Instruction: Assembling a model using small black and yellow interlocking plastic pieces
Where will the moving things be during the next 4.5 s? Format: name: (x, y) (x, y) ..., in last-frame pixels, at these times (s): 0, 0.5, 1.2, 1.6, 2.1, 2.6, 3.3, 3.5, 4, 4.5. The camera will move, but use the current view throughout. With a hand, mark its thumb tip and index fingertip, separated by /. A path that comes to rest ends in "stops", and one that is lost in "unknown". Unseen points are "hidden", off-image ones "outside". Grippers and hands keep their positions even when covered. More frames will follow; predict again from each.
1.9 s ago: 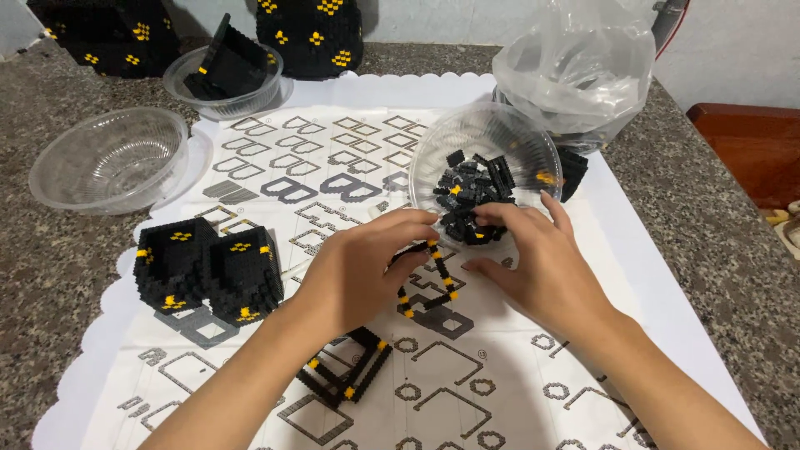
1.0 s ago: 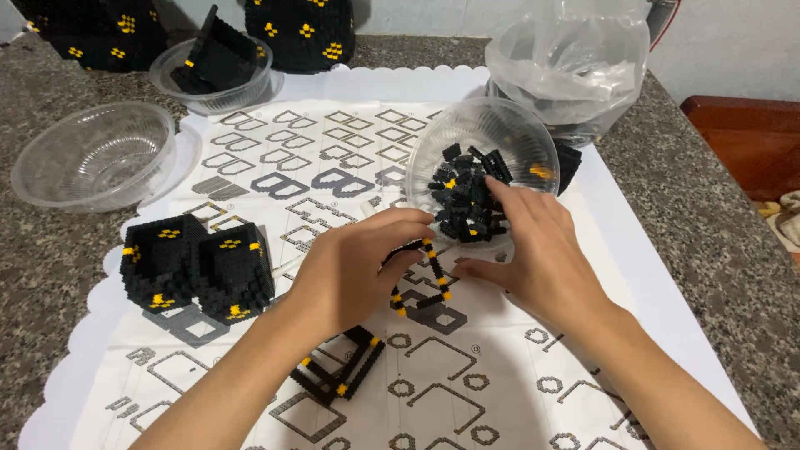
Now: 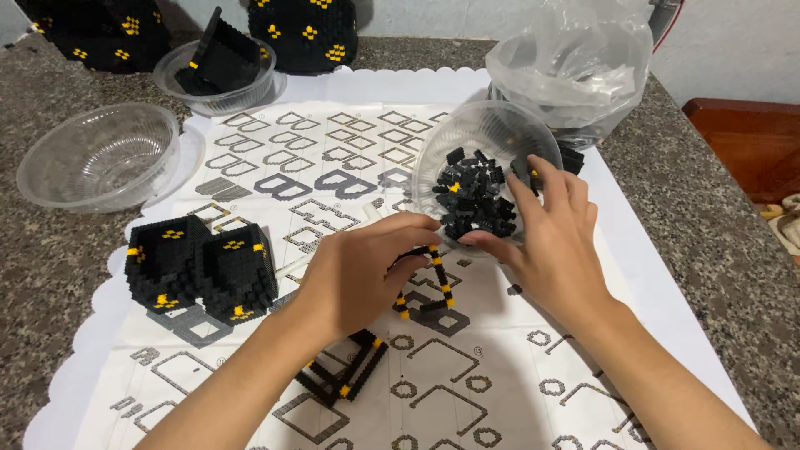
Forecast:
left hand: (417, 257)/(437, 242) (416, 258)/(438, 243) (425, 261)/(441, 247) (424, 262)/(444, 250) (422, 263)/(444, 252) (427, 263)/(442, 252) (426, 266)/(442, 252) (426, 266)/(442, 252) (424, 267)/(443, 254) (422, 269)/(446, 257)
right hand: (465, 240)/(505, 173) (469, 237)/(499, 185) (504, 197)/(502, 183) (507, 202)/(495, 177) (498, 214)/(495, 182) (496, 214)/(498, 184) (496, 216)/(497, 184) (499, 217)/(498, 187) (498, 222)/(503, 207) (489, 219)/(497, 214)

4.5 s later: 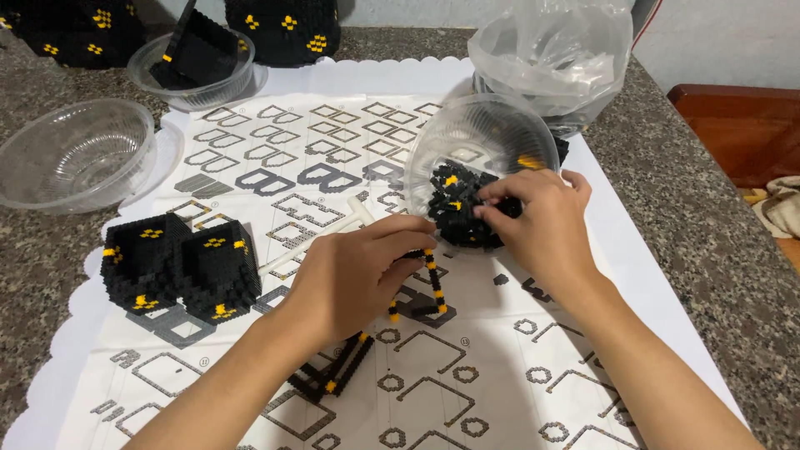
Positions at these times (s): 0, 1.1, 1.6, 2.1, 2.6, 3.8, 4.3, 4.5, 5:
black and yellow square brick frame: (412, 284) (415, 218) (393, 257) (397, 262) (400, 263) (402, 268) stops
left hand: (406, 261)/(430, 248) (404, 224)/(389, 184) (419, 247)/(422, 228) (420, 248)/(423, 230) (422, 246)/(425, 226) (424, 251)/(429, 233) (425, 251)/(426, 237) stops
right hand: (474, 209)/(482, 204) (448, 253)/(429, 231) (427, 280)/(413, 250) (436, 272)/(422, 263) (446, 281)/(430, 260) (445, 283)/(432, 277) stops

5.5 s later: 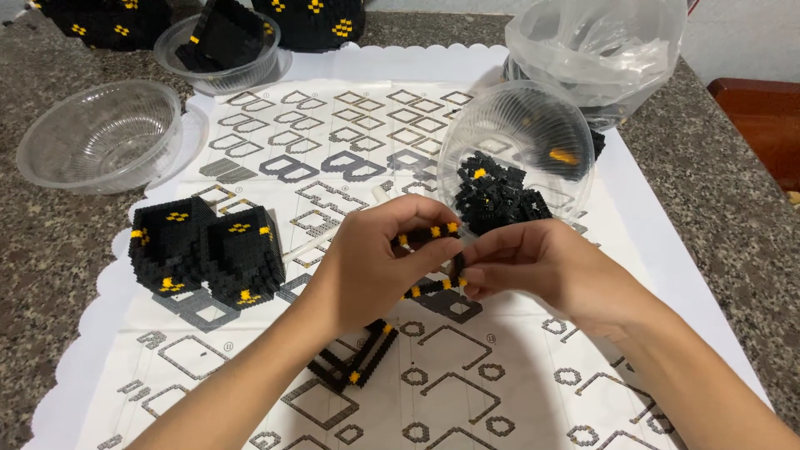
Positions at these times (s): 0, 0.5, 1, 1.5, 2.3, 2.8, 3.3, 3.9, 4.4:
black and yellow square brick frame: (431, 260) (426, 257) (427, 265) (432, 262) (441, 266) (440, 266) (441, 265) (441, 266) (447, 257)
left hand: (455, 244)/(456, 229) (447, 236)/(440, 225) (454, 255)/(439, 235) (455, 248)/(463, 241) (450, 238)/(453, 229) (449, 237)/(448, 229) (448, 237)/(450, 230) (448, 240)/(450, 234) (443, 229)/(449, 216)
right hand: (472, 280)/(452, 265) (469, 276)/(454, 245) (473, 268)/(469, 226) (475, 259)/(472, 212) (472, 258)/(462, 229) (471, 257)/(460, 230) (472, 257)/(461, 228) (470, 259)/(459, 232) (480, 247)/(469, 217)

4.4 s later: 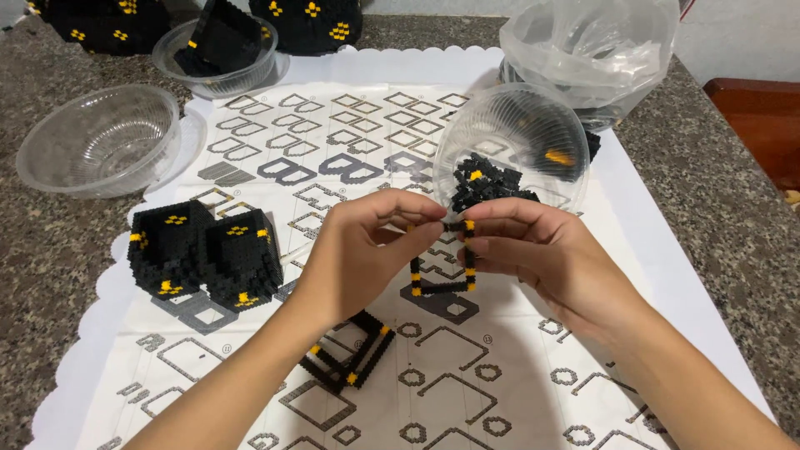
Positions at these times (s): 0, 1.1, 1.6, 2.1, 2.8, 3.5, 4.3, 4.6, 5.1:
black and yellow square brick frame: (442, 257) (441, 264) (439, 263) (439, 263) (440, 263) (438, 282) (438, 290) (443, 302) (451, 296)
small white plastic hammer: hidden hidden hidden hidden hidden hidden (365, 230) (400, 258) (412, 267)
left hand: (438, 230)/(444, 218) (441, 236)/(450, 225) (439, 234)/(448, 224) (439, 236)/(445, 224) (440, 237)/(446, 224) (452, 257)/(454, 247) (383, 227)/(386, 222) (421, 263)/(430, 263) (425, 273)/(428, 272)
right hand: (475, 248)/(465, 218) (474, 246)/(468, 220) (473, 243)/(469, 218) (475, 246)/(472, 220) (476, 244)/(472, 219) (460, 263)/(460, 243) (421, 315)/(428, 253) (467, 285)/(436, 239) (446, 330)/(441, 239)

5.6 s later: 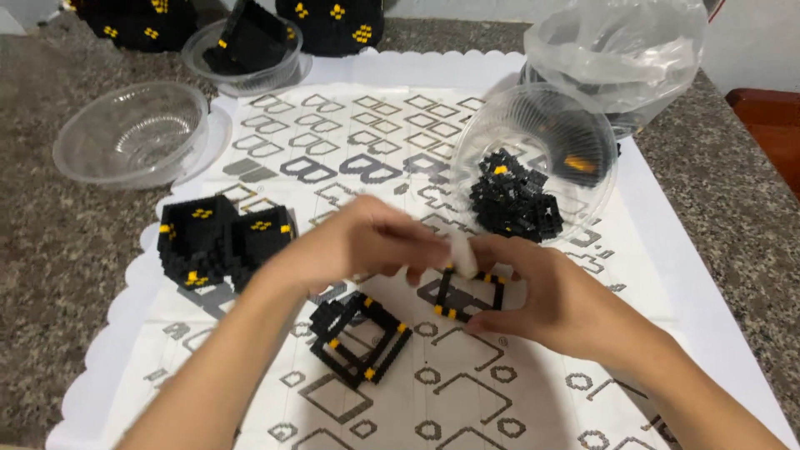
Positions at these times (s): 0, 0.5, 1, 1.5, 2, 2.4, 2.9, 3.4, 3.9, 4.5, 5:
small white plastic hammer: (444, 254) (439, 264) (436, 257) (401, 241) (391, 248) stops
left hand: (444, 257)/(451, 268) (436, 268)/(447, 275) (451, 264)/(452, 268) (362, 242)/(386, 257) (286, 360)/(325, 363) (311, 176)/(324, 182) (309, 203)/(321, 206) (316, 199)/(325, 200) (348, 300)/(363, 292) (413, 338)/(424, 322) (388, 223)/(401, 215)

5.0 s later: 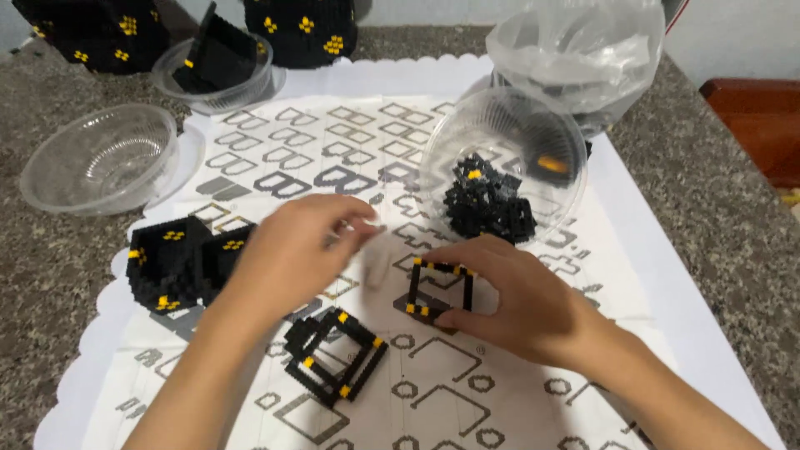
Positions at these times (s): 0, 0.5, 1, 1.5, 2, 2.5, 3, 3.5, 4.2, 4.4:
black and yellow square brick frame: (441, 291) (438, 268) (437, 287) (437, 243) (432, 289) (350, 269) (369, 270) (375, 262) (382, 288) (381, 310)
layered black and yellow brick assembly: (335, 356) (335, 356) (335, 356) (335, 356) (335, 356) (335, 356) (372, 343) stops
left hand: (360, 230)/(375, 221) (347, 252)/(387, 230) (411, 268)/(418, 248) (400, 254)/(408, 233) (402, 277)/(416, 262) (350, 224)/(361, 247) (352, 230)/(371, 246) (356, 224)/(372, 234) (358, 244)/(367, 252) (355, 274)/(374, 268)
right hand: (440, 320)/(427, 259) (438, 302)/(430, 239) (448, 294)/(419, 244) (474, 231)/(456, 213) (457, 269)/(446, 258) (397, 335)/(392, 288) (408, 343)/(401, 307) (413, 347)/(404, 281) (416, 325)/(409, 249) (413, 349)/(402, 253)

